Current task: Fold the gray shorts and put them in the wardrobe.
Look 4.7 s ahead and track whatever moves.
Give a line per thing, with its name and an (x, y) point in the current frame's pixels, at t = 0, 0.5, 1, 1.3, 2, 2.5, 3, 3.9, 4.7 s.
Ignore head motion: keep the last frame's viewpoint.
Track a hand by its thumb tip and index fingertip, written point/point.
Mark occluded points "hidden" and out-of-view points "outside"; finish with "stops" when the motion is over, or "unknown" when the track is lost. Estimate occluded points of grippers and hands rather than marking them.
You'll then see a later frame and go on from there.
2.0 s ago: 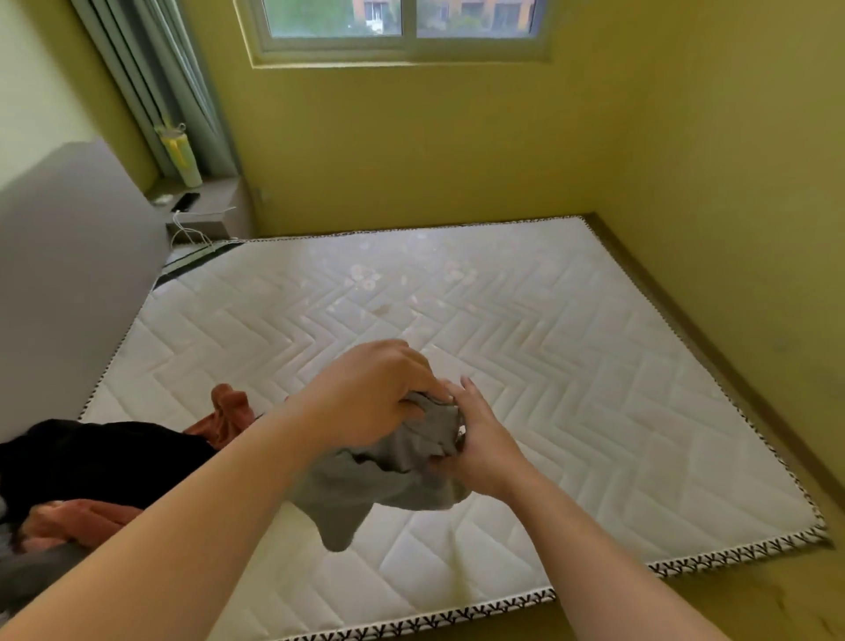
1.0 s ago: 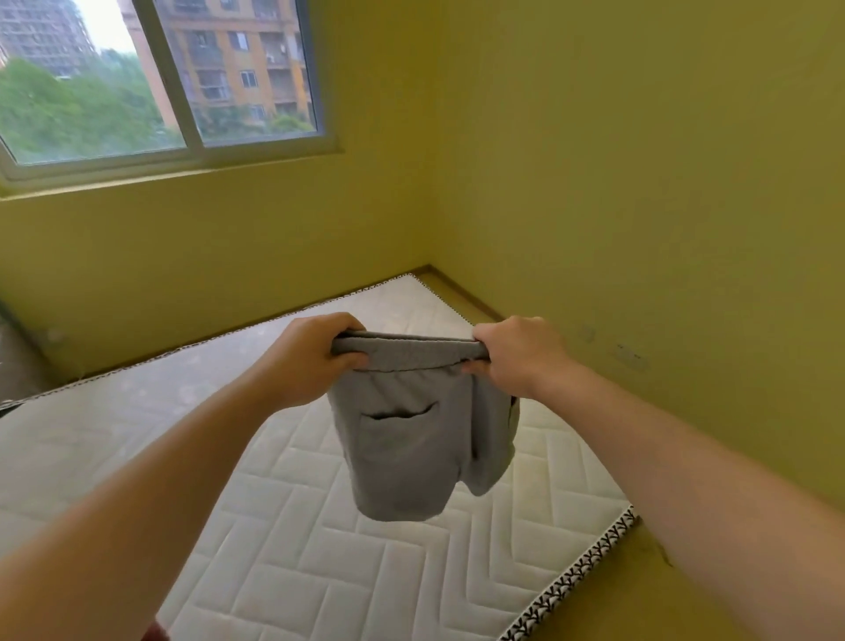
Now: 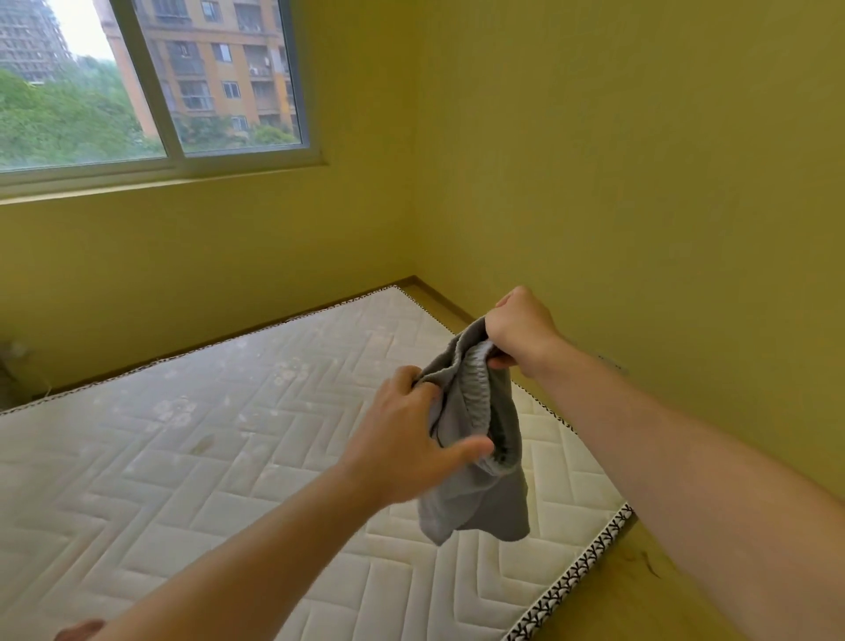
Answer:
light gray shorts: (478, 430) (460, 440) (426, 491) (438, 486) (448, 519) (486, 524) (499, 503) (611, 381) (538, 498)
left hand: (493, 439)/(454, 396) (438, 414)/(435, 390) (383, 374)/(395, 382) (382, 407)/(398, 394) (447, 450)/(440, 430) (455, 449)/(454, 421) (464, 428)/(465, 421) (576, 362)/(588, 366) (463, 529)/(473, 524)
right hand: (496, 320)/(494, 309) (507, 338)/(499, 335) (508, 353)/(490, 357) (510, 370)/(488, 379) (550, 423)/(525, 434) (573, 467)/(543, 472) (512, 475)/(542, 475) (644, 401)/(651, 398) (511, 576)/(512, 557)

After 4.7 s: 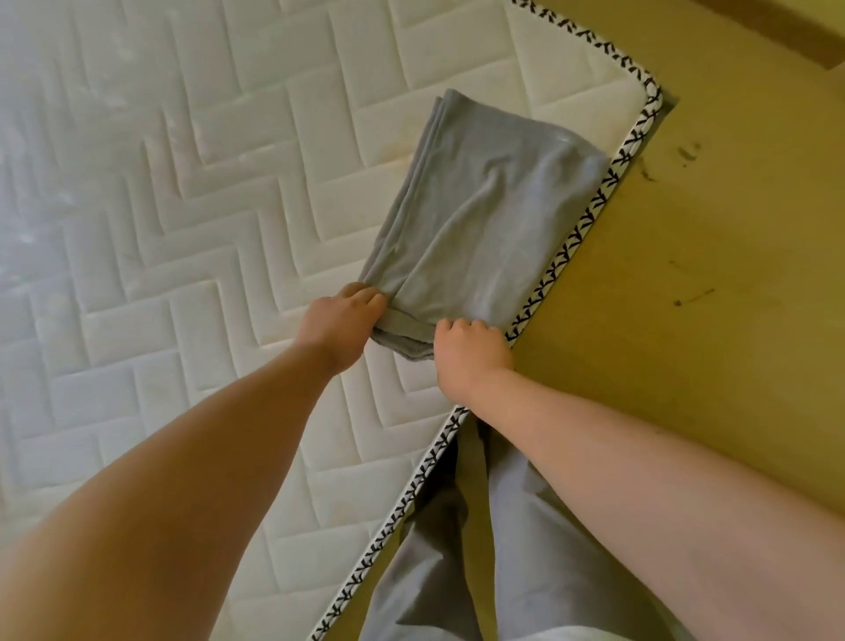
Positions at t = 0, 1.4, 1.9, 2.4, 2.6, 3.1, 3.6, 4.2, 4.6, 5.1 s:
light gray shorts: (478, 218) (385, 350) (402, 346) (401, 351) (394, 352) (383, 362) (381, 360) (385, 350) (388, 345) (420, 411)
left hand: (364, 325)/(381, 308) (328, 339)/(345, 340) (368, 279)/(382, 262) (384, 298)/(393, 278) (377, 307)/(382, 293) (349, 357)/(356, 334) (345, 382)/(358, 333) (339, 348)/(365, 315) (343, 334)/(361, 323) (336, 393)/(353, 378)
right hand: (453, 362)/(452, 329) (401, 393)/(396, 394) (435, 310)/(451, 294) (426, 335)/(446, 311) (427, 336)/(442, 302) (419, 398)/(413, 370) (414, 414)/(406, 375) (434, 379)/(431, 341) (439, 363)/(434, 332) (520, 423)/(500, 408)

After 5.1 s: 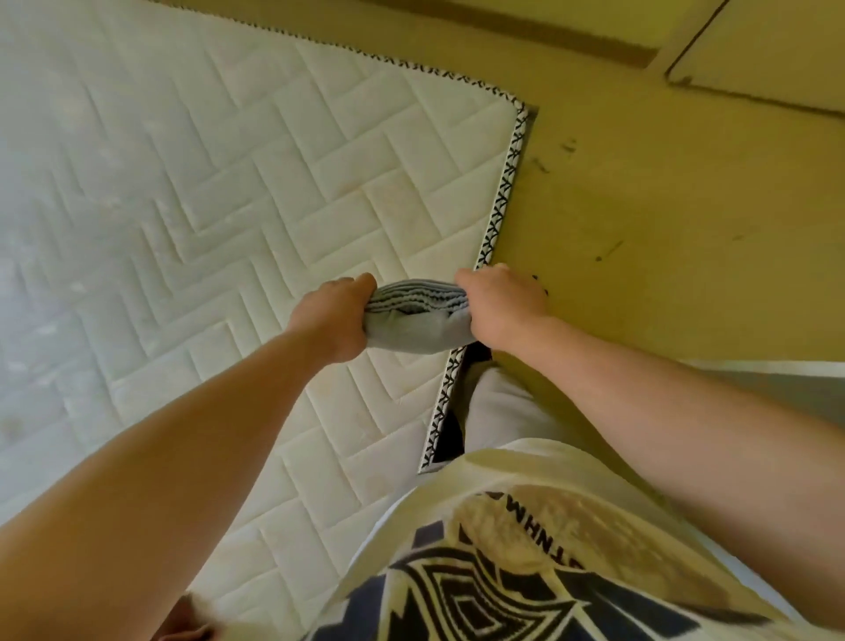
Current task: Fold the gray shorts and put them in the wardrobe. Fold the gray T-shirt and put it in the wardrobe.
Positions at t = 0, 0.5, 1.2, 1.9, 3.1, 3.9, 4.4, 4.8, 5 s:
light gray shorts: (417, 315) (727, 317) hidden hidden hidden hidden hidden hidden hidden
left hand: (360, 321)/(369, 307) (608, 224)/(641, 220) unknown
right hand: (481, 303)/(466, 295) outside unknown

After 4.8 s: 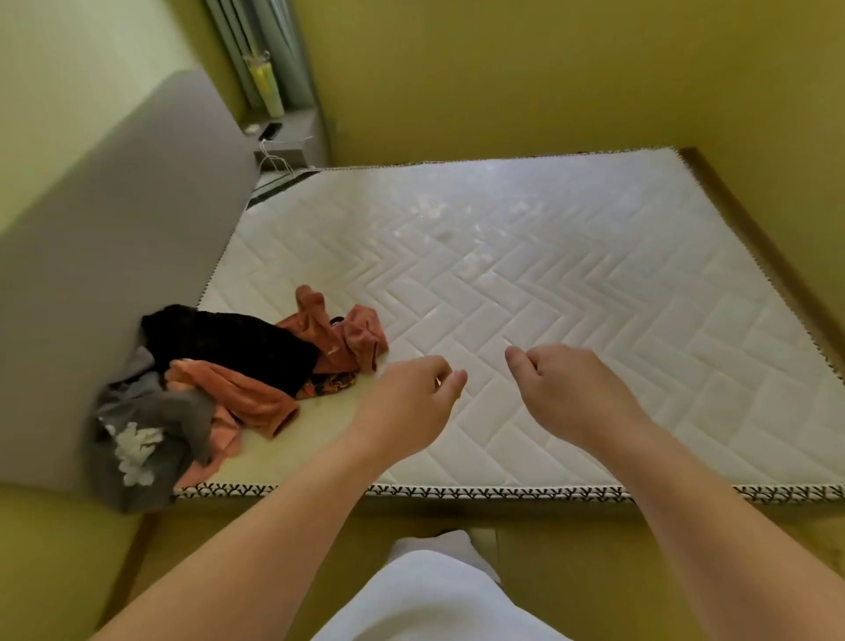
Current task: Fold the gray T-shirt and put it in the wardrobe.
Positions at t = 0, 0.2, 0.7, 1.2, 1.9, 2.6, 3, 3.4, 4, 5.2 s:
gray printed T-shirt: (143, 436) (143, 436) (143, 436) (143, 436) (141, 414) (164, 329) (250, 317) (347, 304) (368, 326) (371, 369)
left hand: (462, 367)/(452, 395) (391, 364)/(384, 388) (236, 373)/(230, 385) (220, 387)/(216, 389) (161, 393)/(156, 395) (144, 284)/(159, 289) (211, 245)/(228, 246) (327, 263)/(331, 265) (368, 252)/(371, 214) (387, 334)/(434, 275)
right hand: (512, 339)/(538, 393) (424, 340)/(448, 383) (279, 339)/(296, 360) (256, 367)/(262, 377) (244, 389)/(249, 395) (165, 355)/(180, 346) (239, 238)/(242, 236) (314, 209)/(331, 209) (386, 258)/(396, 267) (449, 293)/(454, 278)

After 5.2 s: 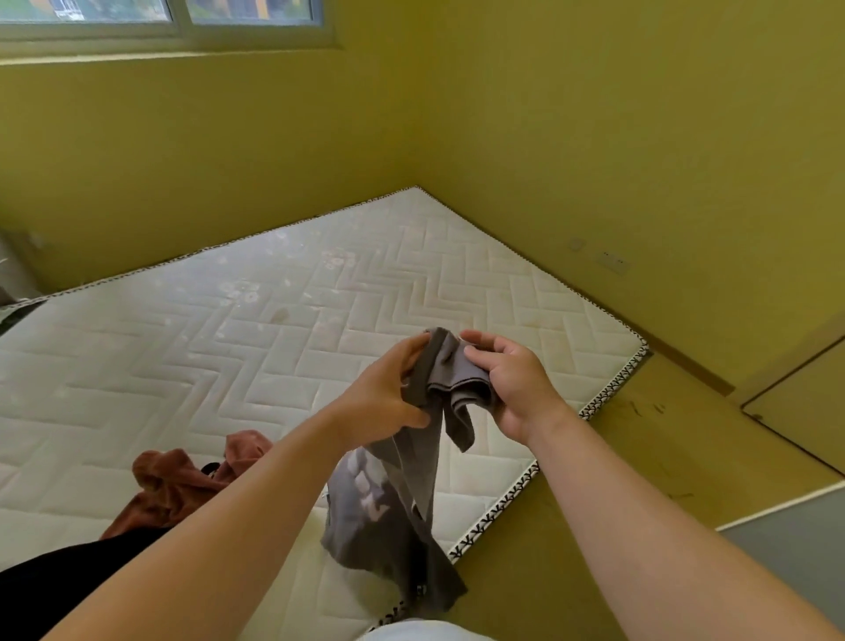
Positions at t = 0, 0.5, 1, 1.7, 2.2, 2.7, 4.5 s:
gray printed T-shirt: (403, 476) (445, 409) (505, 380) (552, 290) (580, 195) (524, 290) (480, 393)
left hand: (434, 424)/(439, 343) (431, 308)/(443, 308) (436, 314)/(441, 306) (448, 193)/(463, 197) (479, 109)/(484, 108) (436, 292)/(442, 293) (383, 461)/(363, 455)
right hand: (465, 352)/(459, 336) (526, 319)/(509, 326) (613, 294)/(595, 279) (669, 215)/(648, 211) (697, 126)/(683, 114) (581, 329)/(579, 330) (512, 461)/(511, 467)

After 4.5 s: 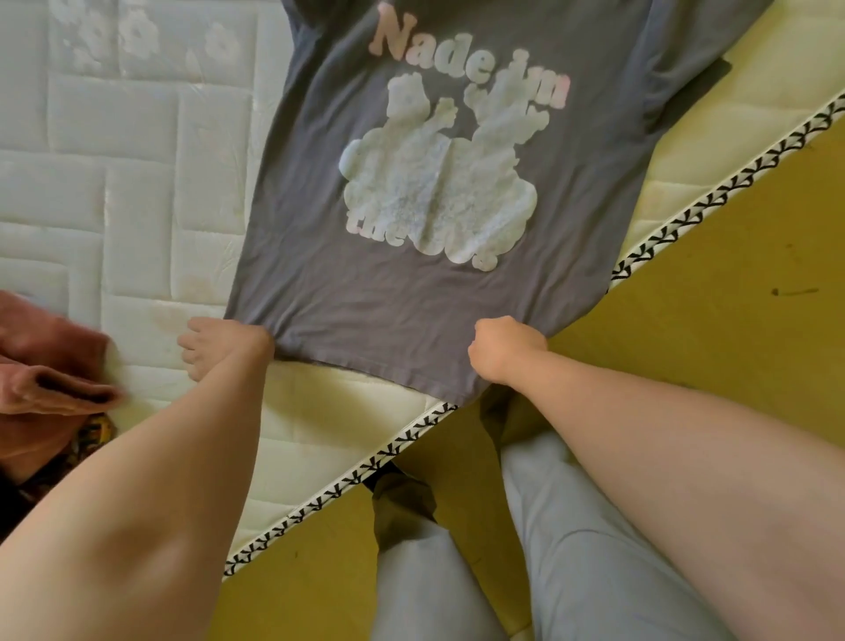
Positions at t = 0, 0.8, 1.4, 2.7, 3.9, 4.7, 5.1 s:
gray printed T-shirt: (446, 178) (474, 115) (542, 20) (527, 75) (461, 106) (464, 116) (458, 123)
left hand: (240, 343)/(201, 333) (571, 107)/(573, 76) (681, 11)/outside (682, 126)/(681, 132) (552, 57)/(551, 75) (560, 143)/(566, 170) (537, 169)/(540, 176)
right hand: (486, 340)/(483, 348) (715, 100)/(729, 80) outside outside/(831, 4) outside outside outside

